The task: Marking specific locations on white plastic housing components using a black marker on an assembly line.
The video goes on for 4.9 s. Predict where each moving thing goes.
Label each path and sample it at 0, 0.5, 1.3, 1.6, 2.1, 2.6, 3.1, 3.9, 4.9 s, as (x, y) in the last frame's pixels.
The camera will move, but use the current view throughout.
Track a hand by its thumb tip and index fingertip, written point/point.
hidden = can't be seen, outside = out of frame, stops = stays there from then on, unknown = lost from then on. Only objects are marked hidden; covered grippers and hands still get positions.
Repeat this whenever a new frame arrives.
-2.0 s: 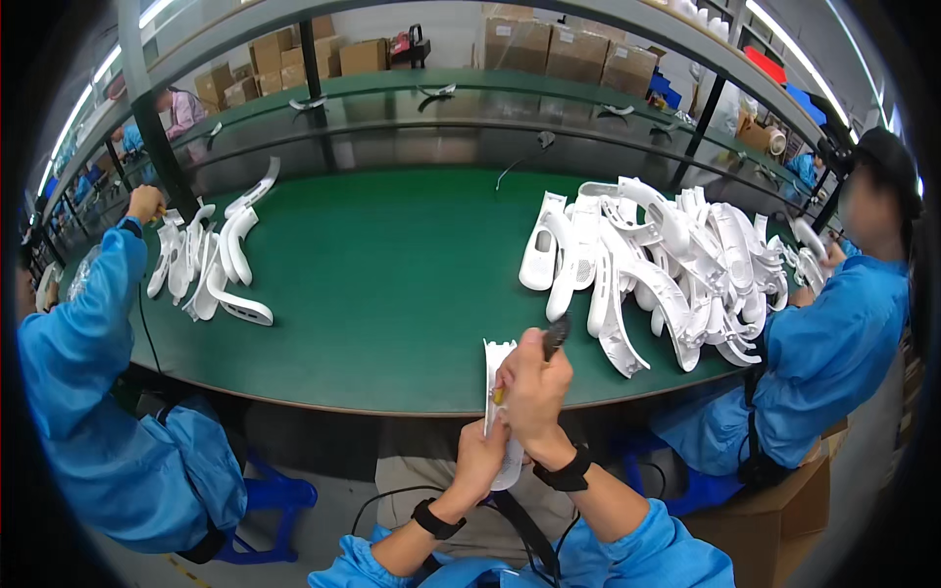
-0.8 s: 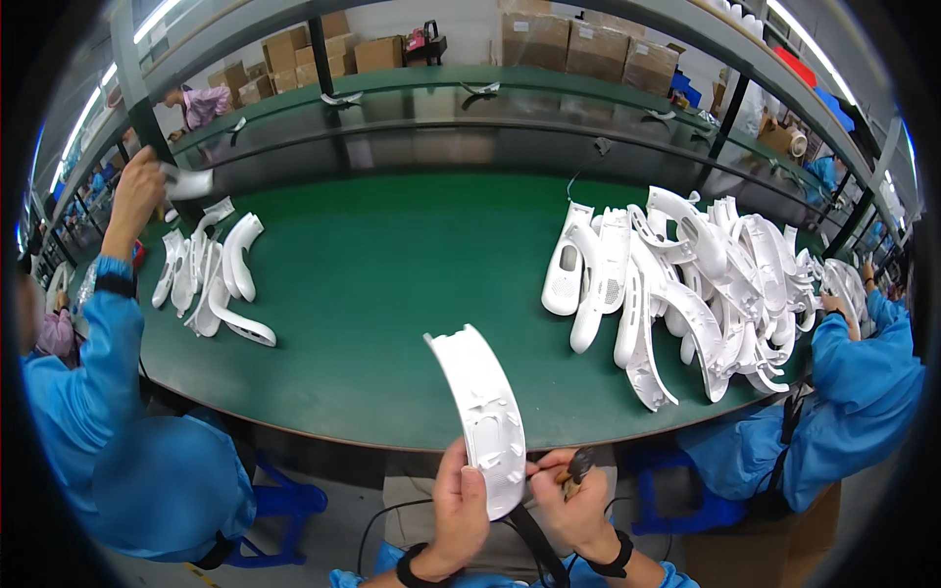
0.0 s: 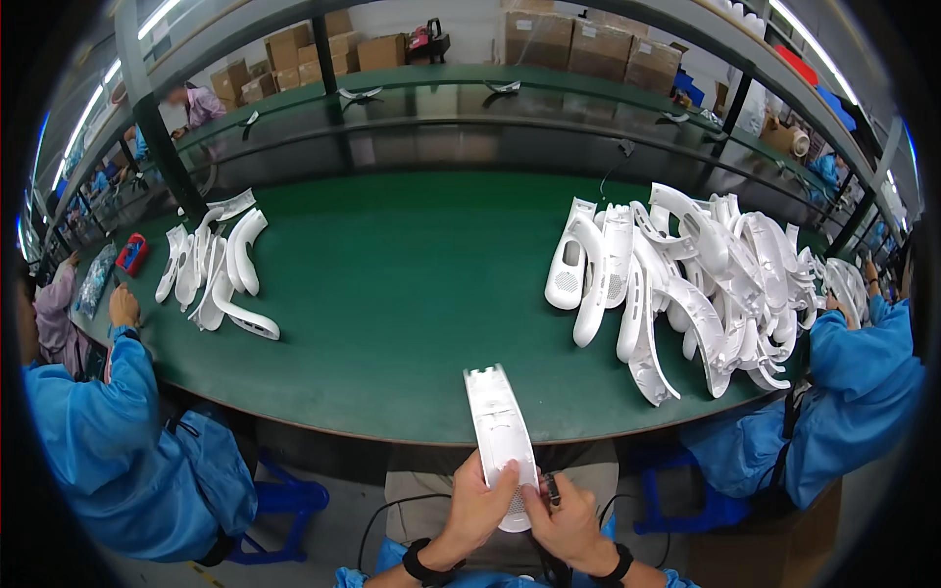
white curved housing with side slots: (501, 441) (502, 439) (528, 435) (529, 428) (530, 425) (535, 426) (527, 430) (515, 431) (510, 444)
yellow-handled cutting pliers: (551, 494) (643, 486) (597, 469) (576, 461) (584, 417) (597, 429) (590, 398) (555, 429) (614, 478)
left hand: (514, 457)/(523, 453) (506, 448)/(531, 460) (528, 443)/(536, 462) (531, 443)/(535, 465) (533, 448)/(543, 453) (533, 444)/(541, 451) (529, 443)/(536, 452) (519, 444)/(528, 468) (514, 442)/(533, 458)
right hand: (524, 492)/(542, 493) (618, 479)/(608, 481) (589, 451)/(570, 459) (562, 443)/(553, 451) (570, 391)/(562, 417) (598, 398)/(580, 431) (580, 373)/(570, 409) (534, 415)/(530, 432) (579, 471)/(582, 477)

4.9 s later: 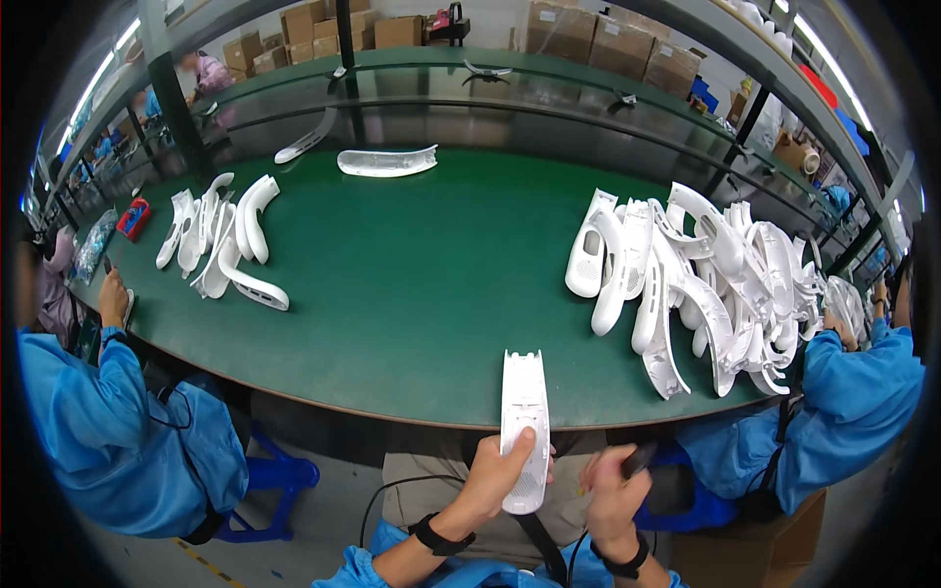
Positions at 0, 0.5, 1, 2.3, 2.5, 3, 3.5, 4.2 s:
white curved housing with side slots: (525, 429) (552, 402) (543, 408) (534, 394) (491, 453) (543, 438) (525, 422) (532, 415)
yellow-handled cutting pliers: (629, 467) (570, 533) (561, 536) (562, 483) (606, 458) (553, 383) (653, 394) (598, 422)
left hand: (530, 427)/(546, 444) (571, 452)/(539, 392) (544, 431)/(535, 398) (526, 432)/(536, 400) (314, 393)/(353, 361) (534, 466)/(540, 468) (528, 435)/(543, 444) (532, 430)/(538, 448)
right hand: (596, 459)/(598, 465) (577, 471)/(570, 499) (561, 483)/(564, 507) (533, 486)/(525, 493) (594, 462)/(601, 452) (570, 390)/(575, 380) (615, 386)/(617, 397) (581, 403)/(570, 423)

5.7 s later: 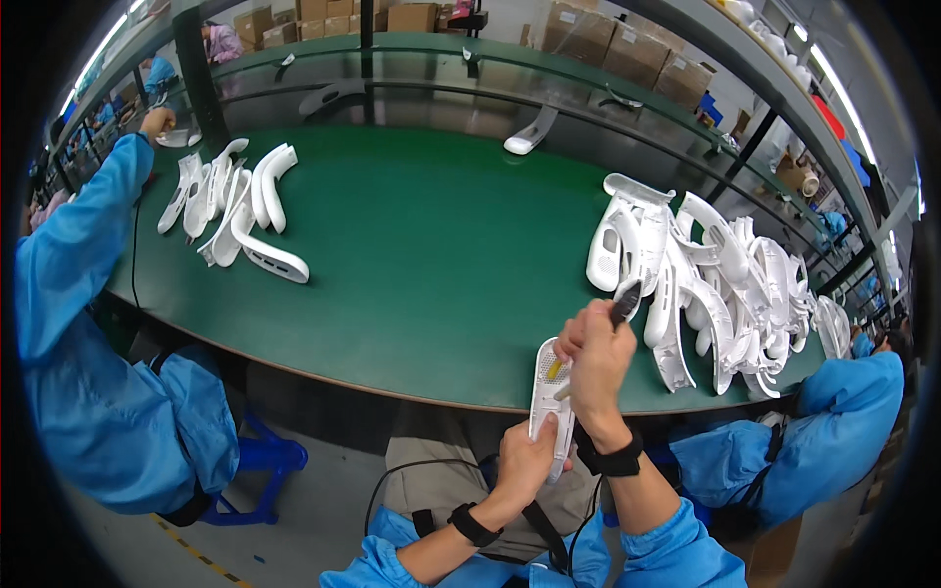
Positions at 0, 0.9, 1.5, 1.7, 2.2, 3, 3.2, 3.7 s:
white curved housing with side slots: (551, 404) (558, 399) (555, 403) (556, 402) (540, 399) (434, 318) (418, 314) (415, 310)
yellow-handled cutting pliers: (612, 318) (618, 388) (625, 348) (635, 355) (607, 350) (662, 156) (654, 165) (658, 177)
white curved housing with oval window: (532, 132) (532, 132) (532, 132) (532, 132) (532, 132) (532, 132) (532, 132) (628, 97)
left hand: (554, 414)/(565, 430) (556, 413)/(562, 425) (556, 410)/(570, 425) (555, 412)/(566, 428) (548, 410)/(560, 420) (444, 320)/(465, 311) (427, 311)/(444, 303) (416, 311)/(435, 305)
right hand: (597, 300)/(590, 328) (612, 364)/(598, 390) (625, 325)/(611, 353) (629, 327)/(616, 358) (595, 335)/(579, 355) (656, 165)/(660, 164) (650, 175)/(660, 169) (645, 186)/(654, 183)

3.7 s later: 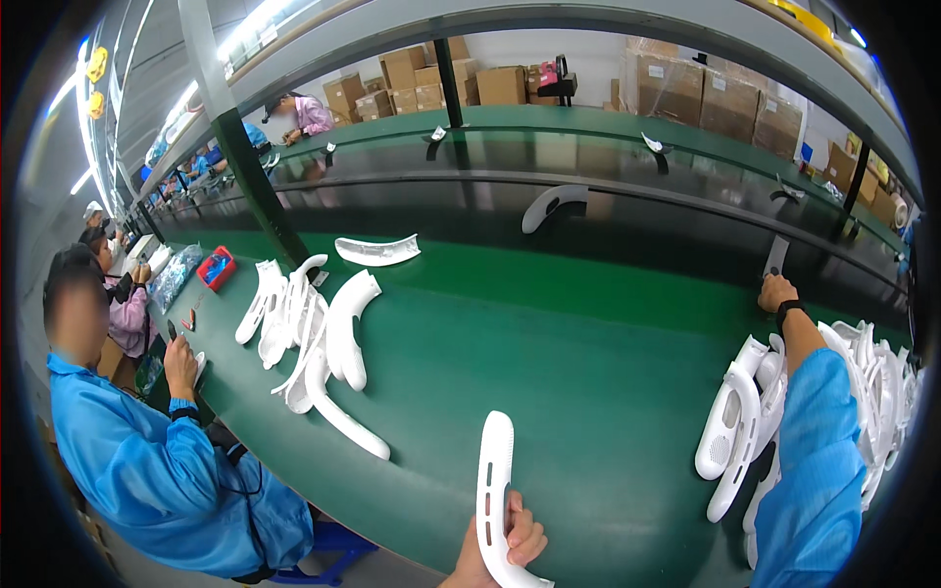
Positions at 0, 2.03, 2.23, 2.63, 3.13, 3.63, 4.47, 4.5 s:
white curved housing with side slots: (496, 503) outside outside outside outside (552, 560) (598, 568) (597, 571)
yellow-handled cutting pliers: (773, 278) (673, 567) (670, 558) (681, 554) (686, 558) (670, 564) stops
white curved housing with oval window: (775, 260) (672, 514) (671, 503) (678, 500) (684, 504) (681, 496) (675, 491) (675, 490)
left hand: (497, 503)/(518, 500) outside (540, 587)/outside outside outside (541, 536)/(544, 537) (590, 546)/(590, 550) (591, 548)/(591, 552)
right hand: (760, 291)/(769, 284) (663, 575)/(688, 557) (662, 570)/(688, 550) (670, 567)/(696, 545) (675, 570)/(703, 545) (667, 579)/(696, 549) stops

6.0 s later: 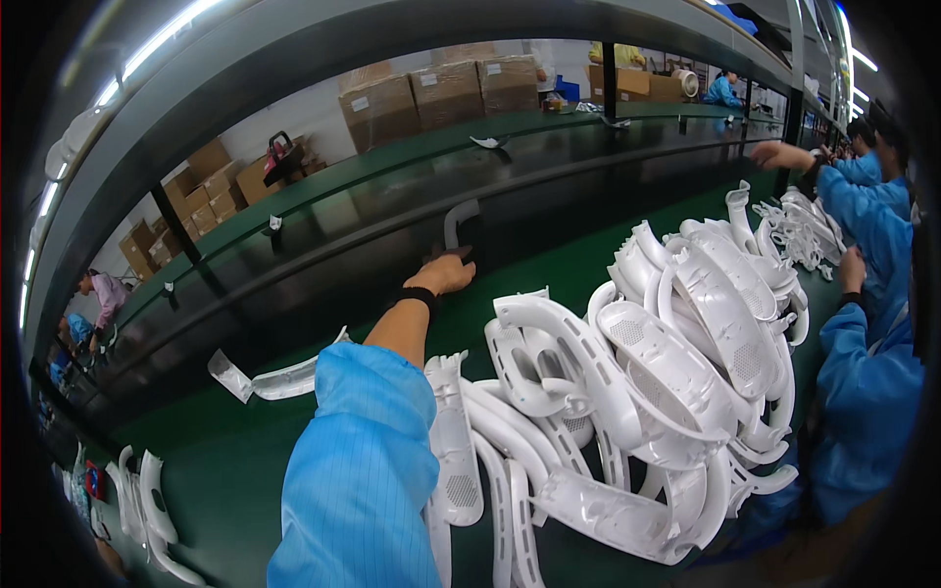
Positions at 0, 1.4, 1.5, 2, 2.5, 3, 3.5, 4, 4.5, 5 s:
yellow-handled cutting pliers: hidden (419, 571) (424, 560) (406, 576) outside outside outside hidden outside outside
white curved housing with oval window: hidden (369, 513) (371, 515) (343, 519) stops
white curved housing with side slots: (457, 220) hidden hidden hidden hidden hidden hidden outside outside outside
left hand: (471, 267)/(465, 248) outside outside outside unknown
right hand: outside (426, 583)/(416, 556) (434, 571)/(431, 552) (407, 586)/(420, 576) outside outside outside unknown

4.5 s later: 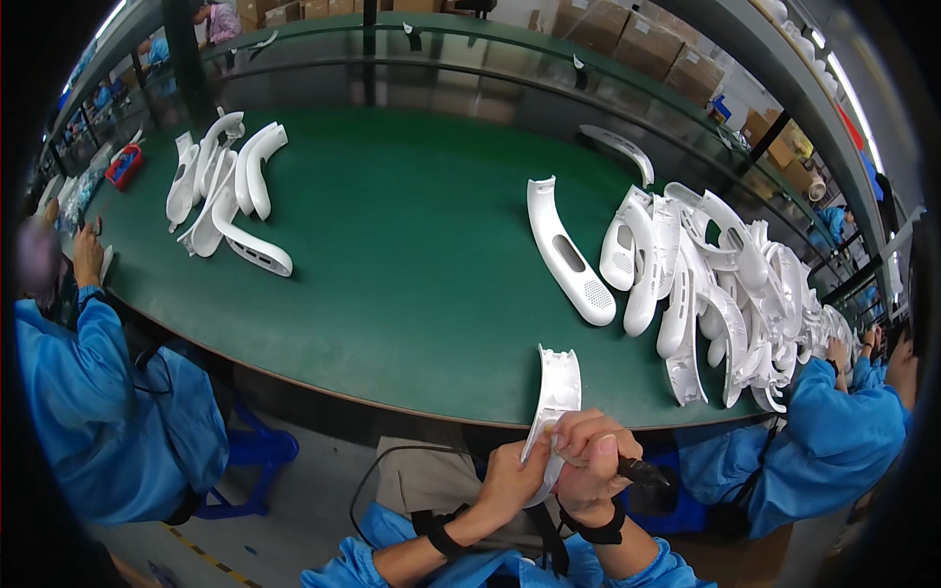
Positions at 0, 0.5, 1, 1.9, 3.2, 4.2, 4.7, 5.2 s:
yellow-handled cutting pliers: (625, 467) (620, 423) (606, 367) (613, 433) (640, 441) (632, 400) (660, 426) (620, 424)
white curved housing with side slots: (554, 412) (555, 411) (545, 412) (550, 410) (557, 409) (564, 479) (539, 421) (542, 423)
left hand: (545, 434)/(548, 460) (547, 437)/(549, 468) (544, 430)/(547, 460) (547, 429)/(547, 457) (563, 437)/(566, 442) (502, 456)/(565, 467) (532, 440)/(551, 459) (537, 442)/(550, 467)
right hand: (601, 438)/(581, 445) (597, 395)/(579, 423) (582, 347)/(574, 379) (592, 405)/(583, 433) (620, 410)/(602, 431) (614, 416)/(617, 407) (650, 397)/(628, 432) (603, 394)/(584, 422)

